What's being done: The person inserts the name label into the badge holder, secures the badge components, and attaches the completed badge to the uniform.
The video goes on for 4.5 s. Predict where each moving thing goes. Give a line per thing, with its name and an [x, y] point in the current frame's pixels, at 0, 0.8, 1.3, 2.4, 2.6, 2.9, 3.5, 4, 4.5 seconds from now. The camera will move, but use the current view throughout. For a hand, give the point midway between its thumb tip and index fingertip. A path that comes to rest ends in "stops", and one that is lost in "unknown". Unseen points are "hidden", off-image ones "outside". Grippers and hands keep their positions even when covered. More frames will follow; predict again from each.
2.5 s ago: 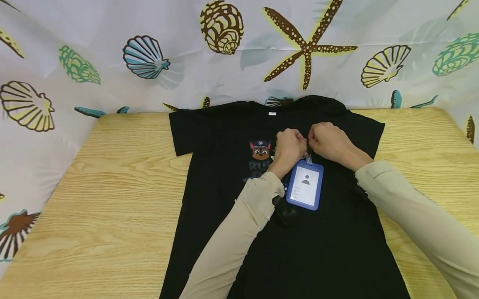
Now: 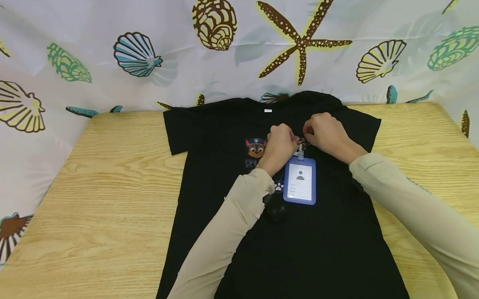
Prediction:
left hand: [277, 143] [280, 138] [280, 140] [282, 142] [282, 141] stops

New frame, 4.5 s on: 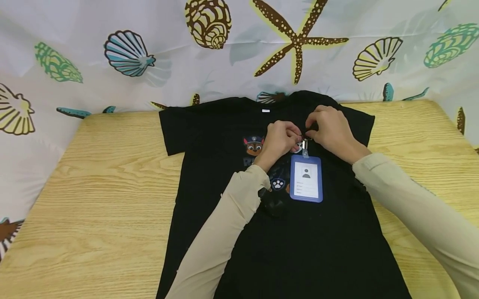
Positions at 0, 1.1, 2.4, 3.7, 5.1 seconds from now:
blue ID badge holder with clip and safety pin: [306, 179] [306, 178] [306, 177] [311, 177] [316, 177]
right hand: [289, 132] [291, 135] [292, 141] [296, 138] [296, 138]

